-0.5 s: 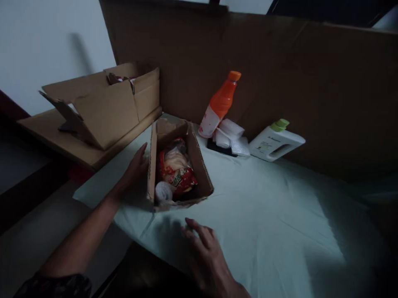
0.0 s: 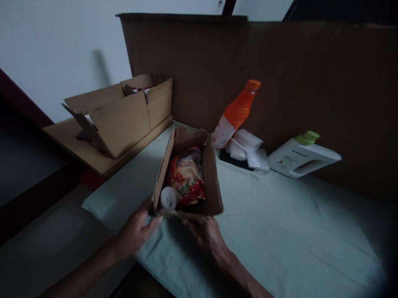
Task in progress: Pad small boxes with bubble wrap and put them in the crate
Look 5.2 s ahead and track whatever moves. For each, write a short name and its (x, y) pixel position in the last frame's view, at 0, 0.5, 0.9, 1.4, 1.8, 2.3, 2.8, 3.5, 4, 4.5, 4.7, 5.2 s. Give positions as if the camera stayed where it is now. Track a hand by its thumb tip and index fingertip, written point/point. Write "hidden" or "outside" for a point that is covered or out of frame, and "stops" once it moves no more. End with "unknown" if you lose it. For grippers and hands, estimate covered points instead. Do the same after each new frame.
small cardboard box with clear snack bag: (188, 175) (173, 121) stops
small cardboard box with red tube and packets: hidden hidden hidden hidden hidden hidden outside (274, 224) (269, 218) (263, 213) (251, 208) (278, 208)
long bubble wrap strip: (248, 140) (248, 140) (248, 140) (248, 140) (248, 140) (248, 140) (248, 140) (248, 140) (250, 141) (361, 253) (347, 252) (347, 252)
right hand: (187, 219)/(188, 195) (174, 144)/(181, 136) (172, 142)/(177, 139) (155, 204)/(159, 186) outside/(174, 296) unknown

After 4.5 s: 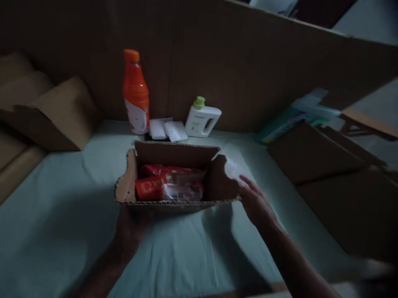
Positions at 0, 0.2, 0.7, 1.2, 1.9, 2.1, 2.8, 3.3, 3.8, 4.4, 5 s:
small cardboard box with red tube and packets: (176, 179) (167, 181) (180, 173) stops
long bubble wrap strip: (235, 171) (231, 173) (231, 173) (257, 162) (223, 208) (225, 212) (206, 226) (213, 247) (206, 255) (203, 259) (210, 275)
left hand: (151, 209)/(140, 188) (152, 209)/(138, 189) (157, 193)/(144, 175) (147, 243)/(141, 223) (187, 255)/(189, 237) (203, 247)/(206, 224) (188, 272)/(173, 234) (191, 284)/(185, 263) (189, 297)/(181, 286) outside/(179, 262) outside/(190, 288)
right hand: (238, 181)/(236, 176) (242, 218)/(234, 207) (216, 198)/(214, 177) (276, 169)/(277, 168) (244, 220)/(243, 209) (239, 224)/(234, 215) (226, 203)/(223, 197) (235, 255)/(231, 256) (210, 282)/(204, 287) outside outside

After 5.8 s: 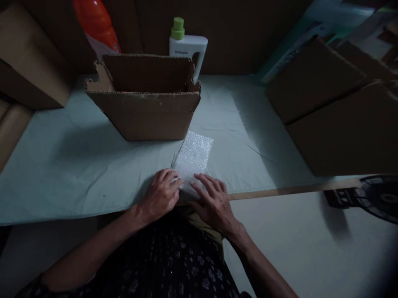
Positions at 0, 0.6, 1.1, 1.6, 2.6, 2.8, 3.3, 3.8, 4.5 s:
small cardboard box with red tube and packets: (148, 99) (148, 99) (148, 99) (148, 99) (162, 102) (159, 110) (162, 108) (160, 104) (135, 111)
long bubble wrap strip: (192, 166) (190, 168) (192, 173) (178, 177) (207, 58) (160, 84) hidden hidden hidden
left hand: (176, 188)/(184, 183) (179, 178)/(181, 170) (180, 172)/(181, 162) (181, 183)/(183, 177) (119, 124)/(125, 116) (119, 128)/(125, 120) (119, 124)/(124, 117) (118, 132)/(102, 113) (102, 139)/(98, 128)
right hand: (194, 195)/(193, 184) (192, 193)/(191, 183) (192, 188)/(191, 176) (186, 189)/(184, 182) (215, 54)/(214, 28) (152, 62)/(162, 62) (123, 112)/(132, 118) (195, 117)/(199, 103) (159, 132)/(163, 122)

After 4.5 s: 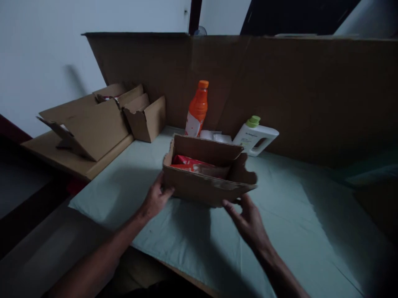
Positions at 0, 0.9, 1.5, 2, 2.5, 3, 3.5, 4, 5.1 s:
small cardboard box with red tube and packets: (205, 172) (126, 143) (123, 143) stops
small cardboard box with red snack bag: outside outside outside outside outside (296, 209) (227, 199) (201, 174) (195, 172)
bubble wrap sheet: (223, 139) (223, 139) (223, 139) (223, 139) (223, 139) (223, 139) (223, 139) (223, 139) (234, 149)
left hand: (173, 185)/(172, 172) (99, 163)/(97, 154) (122, 176)/(118, 169) (176, 216)/(178, 204) (190, 212)/(191, 202) (195, 216)/(191, 194) (195, 218)/(193, 204) (177, 186)/(173, 176) (176, 186)/(173, 176)
right hand: (223, 201)/(225, 191) (130, 174)/(144, 155) (129, 182)/(129, 167) (211, 220)/(210, 213) outside (347, 242)/(333, 237) (274, 224)/(262, 232) (236, 159)/(231, 152) (242, 154)/(240, 153)

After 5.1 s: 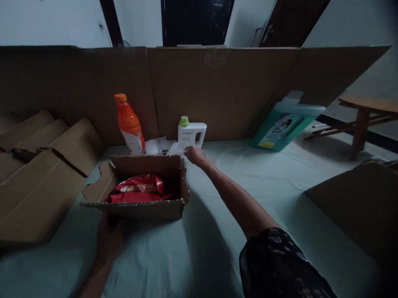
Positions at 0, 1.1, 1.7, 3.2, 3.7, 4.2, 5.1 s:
small cardboard box with red snack bag: (142, 190) (147, 181) stops
bubble wrap sheet: (177, 150) (210, 206) (205, 223) (204, 224) (209, 245) (208, 241) (208, 263)
left hand: (123, 217)/(120, 206) (127, 210)/(122, 196) (131, 236)/(131, 219) (184, 286)/(199, 251) (194, 271)/(196, 246) (201, 288)/(202, 258) (198, 284)/(202, 265)
right hand: (184, 153)/(182, 152) (176, 194)/(178, 189) (202, 249)/(199, 240) (220, 262)/(211, 259) (251, 296)/(244, 284) (229, 289)/(214, 279) outside/(219, 281)

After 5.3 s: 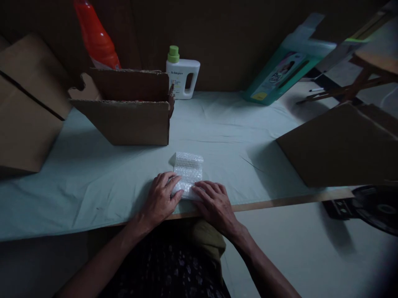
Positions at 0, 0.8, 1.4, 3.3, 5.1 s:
small cardboard box with red snack bag: (129, 108) (129, 108) (129, 108) (131, 104) (83, 92)
bubble wrap sheet: (187, 175) (178, 179) (179, 192) hidden hidden
left hand: (180, 189)/(183, 178) (170, 181)/(170, 170) (181, 191)/(179, 169) (113, 120)/(125, 111) (68, 126)/(78, 122)
right hand: (196, 200)/(191, 190) (190, 192)/(182, 187) (191, 191)/(189, 187) (151, 104)/(156, 104) (96, 125)/(106, 110)

